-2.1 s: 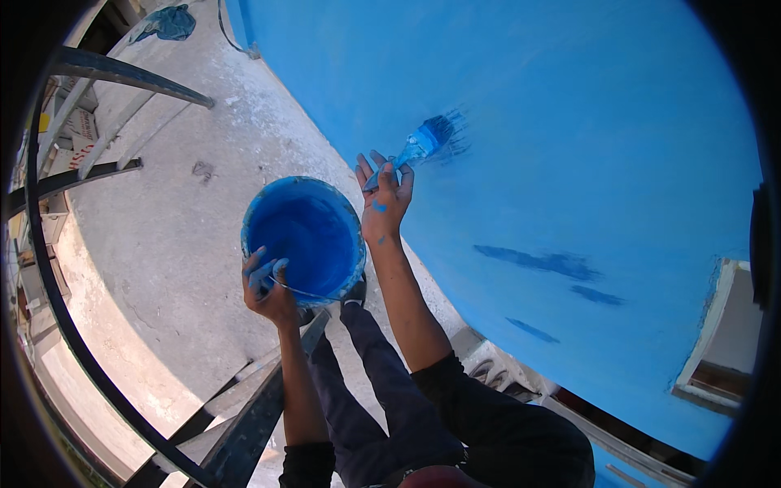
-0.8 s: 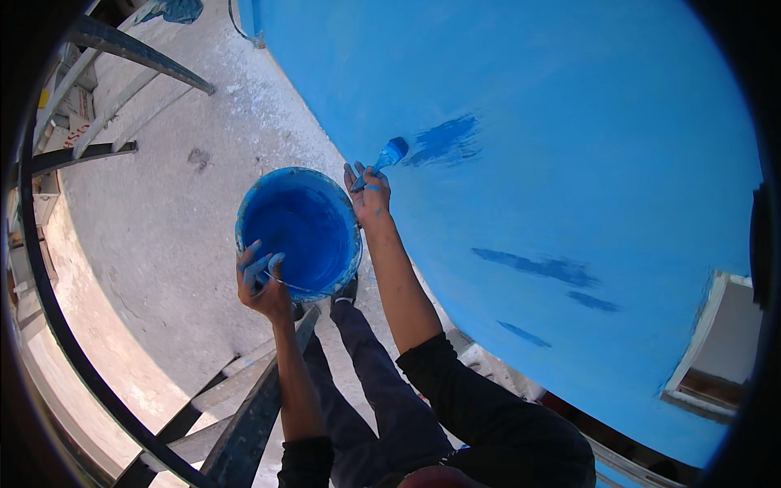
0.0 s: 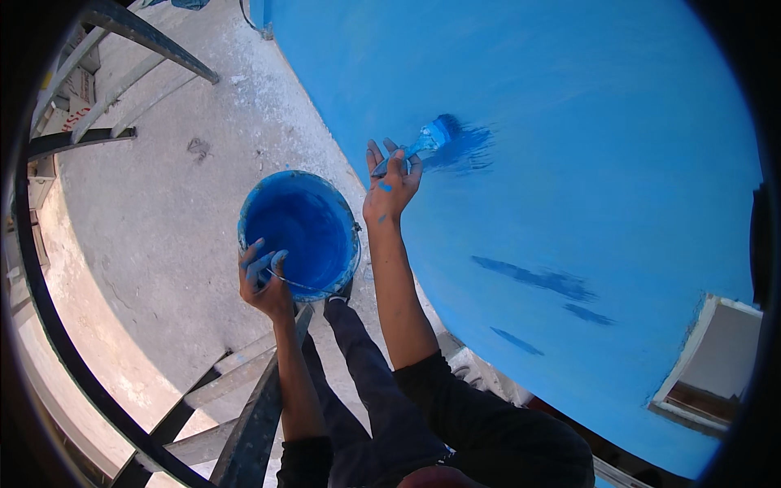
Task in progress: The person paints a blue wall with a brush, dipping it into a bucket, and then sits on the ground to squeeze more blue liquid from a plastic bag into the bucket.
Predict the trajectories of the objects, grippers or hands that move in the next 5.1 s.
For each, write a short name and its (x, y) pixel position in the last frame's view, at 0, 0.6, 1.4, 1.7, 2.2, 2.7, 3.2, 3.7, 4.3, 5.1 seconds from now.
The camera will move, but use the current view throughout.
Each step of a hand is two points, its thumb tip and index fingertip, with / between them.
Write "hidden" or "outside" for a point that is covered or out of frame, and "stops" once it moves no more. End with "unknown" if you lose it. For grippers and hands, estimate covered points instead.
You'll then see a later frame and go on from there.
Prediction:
blue paint bucket: (299, 235) (294, 235) (290, 236) (292, 236) (292, 239) (294, 238) (294, 240) (340, 272) (416, 437) outside
paintbrush: (423, 143) (400, 145) (412, 158) (404, 176) (411, 177) (377, 192) (406, 186) (430, 261) (385, 378) (417, 393)
left hand: (283, 253)/(273, 253) (278, 253)/(271, 253) (277, 254)/(266, 255) (280, 252)/(269, 253) (277, 255)/(269, 255) (277, 255)/(272, 256) (278, 257)/(273, 258) (331, 287)/(318, 283) (394, 446)/(386, 442) outside
right hand: (399, 151)/(407, 148) (381, 155)/(382, 155) (388, 170)/(394, 166) (388, 187)/(391, 185) (387, 193)/(395, 188) (372, 195)/(368, 196) (389, 201)/(390, 198) (430, 290)/(422, 283) (392, 388)/(399, 385) (426, 403)/(425, 405)

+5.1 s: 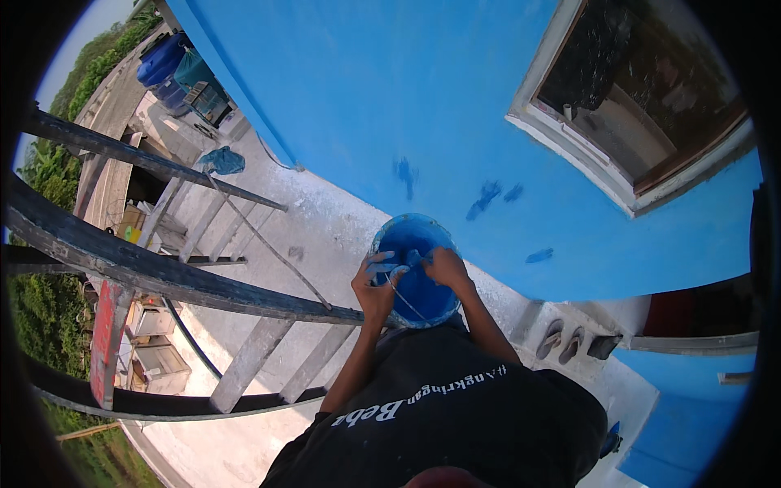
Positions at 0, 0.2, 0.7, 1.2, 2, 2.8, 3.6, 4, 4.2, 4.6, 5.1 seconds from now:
blue paint bucket: (412, 270) (411, 270) (398, 267) (369, 251) (354, 247) (350, 243) (350, 239) stops
paintbrush: (416, 259) (414, 258) (397, 250) (407, 204) (393, 178) (398, 184) (393, 181) (396, 190) (399, 177) (402, 192) (404, 179)
left hand: (406, 271)/(397, 265) (407, 271)/(399, 264) (379, 261)/(372, 260) (345, 250)/(341, 253) (336, 261)/(332, 264) (332, 257)/(329, 262) (332, 252)/(329, 261) (333, 246)/(332, 253) stops
right hand: (422, 262)/(430, 270) (418, 261)/(427, 269) (414, 253)/(415, 260) (419, 232)/(417, 221) (385, 192)/(388, 190) (389, 197)/(391, 193) (385, 195)/(389, 190) (390, 197)/(391, 198) (391, 191)/(395, 189) (397, 201)/(399, 200) (399, 191)/(401, 190)

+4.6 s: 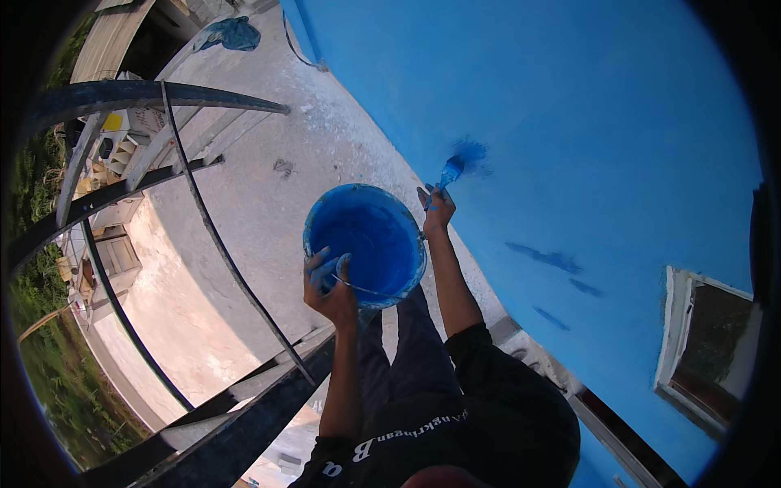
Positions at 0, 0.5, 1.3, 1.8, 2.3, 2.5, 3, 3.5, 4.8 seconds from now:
blue paint bucket: (365, 245) (358, 247) (353, 252) (360, 254) (355, 258) (358, 259) (356, 262) (354, 260) (360, 257)
paintbrush: (449, 174) (462, 166) (469, 160) (466, 166) (482, 147) (471, 162) (471, 154) (494, 139) (474, 148)
right hand: (438, 185)/(438, 181) (449, 181)/(450, 175) (459, 171)/(459, 166) (460, 173)/(460, 170) (469, 171)/(472, 164) (467, 172)/(465, 168) (469, 170)/(466, 165) (477, 165)/(482, 155) (457, 174)/(461, 163)

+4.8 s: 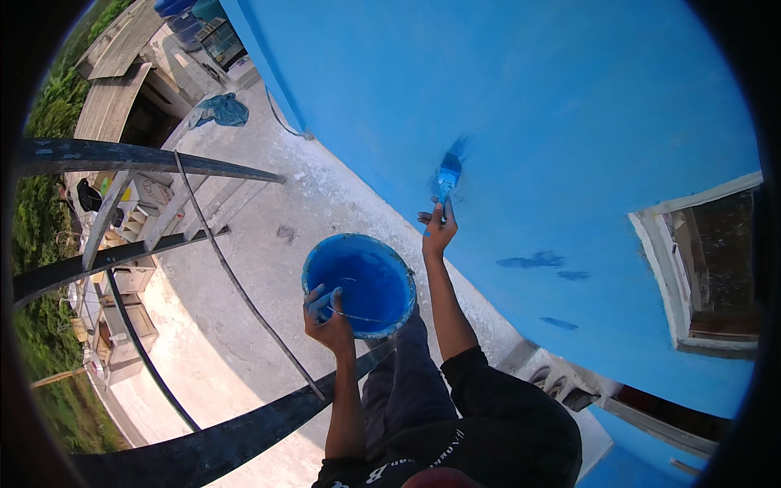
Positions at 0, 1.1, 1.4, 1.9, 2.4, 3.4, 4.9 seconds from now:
blue paint bucket: (359, 285) (365, 289) (403, 313) (451, 412) (467, 479) outside outside
paintbrush: (447, 179) (445, 214) (454, 291) (468, 373) (479, 448) outside outside
left hand: (339, 291)/(333, 293) (350, 291)/(344, 293) (399, 310)/(388, 309) (464, 409)/(459, 399) (470, 477)/(465, 470) outside outside
right hand: (436, 205)/(439, 195) (445, 236)/(442, 230) (472, 309)/(465, 303) (466, 377)/(468, 375) (473, 451)/(475, 446) outside outside

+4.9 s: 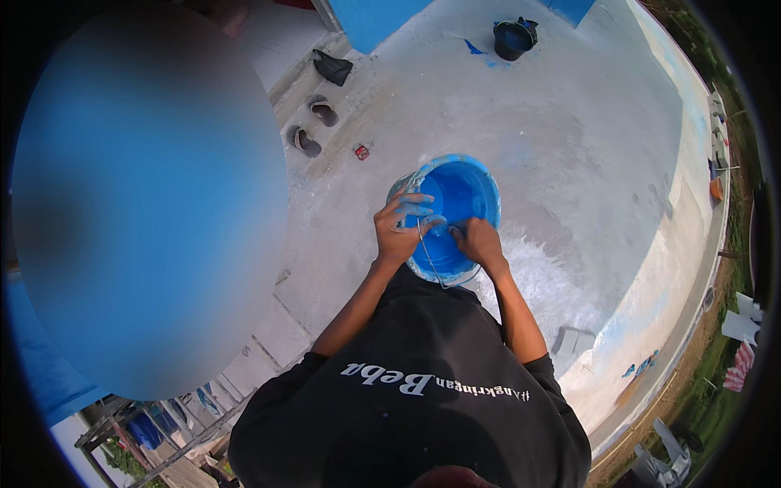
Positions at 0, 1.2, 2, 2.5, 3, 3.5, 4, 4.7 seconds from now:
blue paint bucket: (447, 218) (496, 7) outside outside outside outside outside outside
paintbrush: (444, 228) (483, 50) outside outside outside outside outside outside
left hand: (442, 221)/(432, 213) (486, 4)/outside outside outside outside outside outside outside
right hand: (458, 228)/(467, 233) (493, 48)/(496, 53) outside outside outside outside outside outside

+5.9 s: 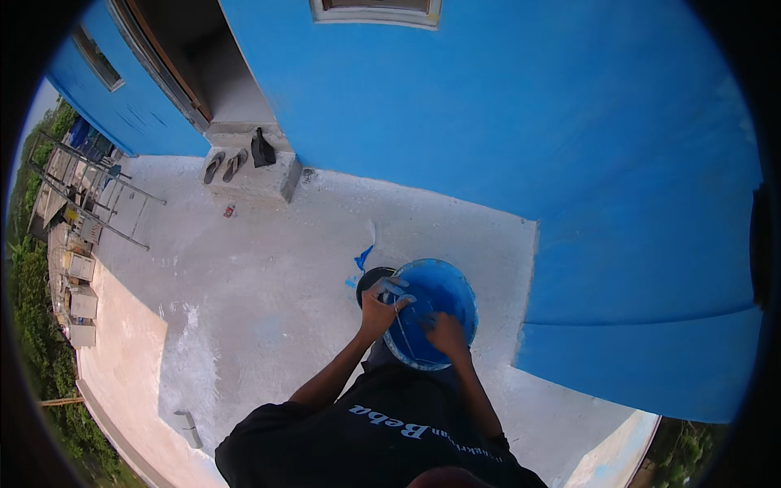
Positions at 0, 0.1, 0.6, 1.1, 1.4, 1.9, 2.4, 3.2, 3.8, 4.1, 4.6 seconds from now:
blue paint bucket: (428, 314) (450, 305) (475, 340) (462, 386) (451, 390) (439, 371) (423, 341) (415, 330) stops
paintbrush: (423, 317) (442, 313) (464, 338) (441, 374) (438, 371) (428, 358) (413, 329) (410, 320) stops
left hand: (413, 299)/(405, 291) (434, 295)/(426, 287) (458, 347)/(443, 345) (452, 396)/(444, 400) (444, 396)/(436, 399) (430, 376)/(419, 373) (412, 350)/(408, 348) (399, 335)/(399, 335) (398, 332)/(396, 329) (403, 339)/(399, 335) (402, 345)/(396, 332)
right hand: (423, 322)/(427, 318) (437, 321)/(440, 317) (474, 339)/(471, 329) (448, 370)/(444, 360) (448, 365)/(443, 356) (461, 340)/(462, 335) (434, 324)/(435, 318) (425, 279)/(428, 275) (425, 277)/(426, 272) (424, 276)/(426, 271) (426, 269)/(427, 265)

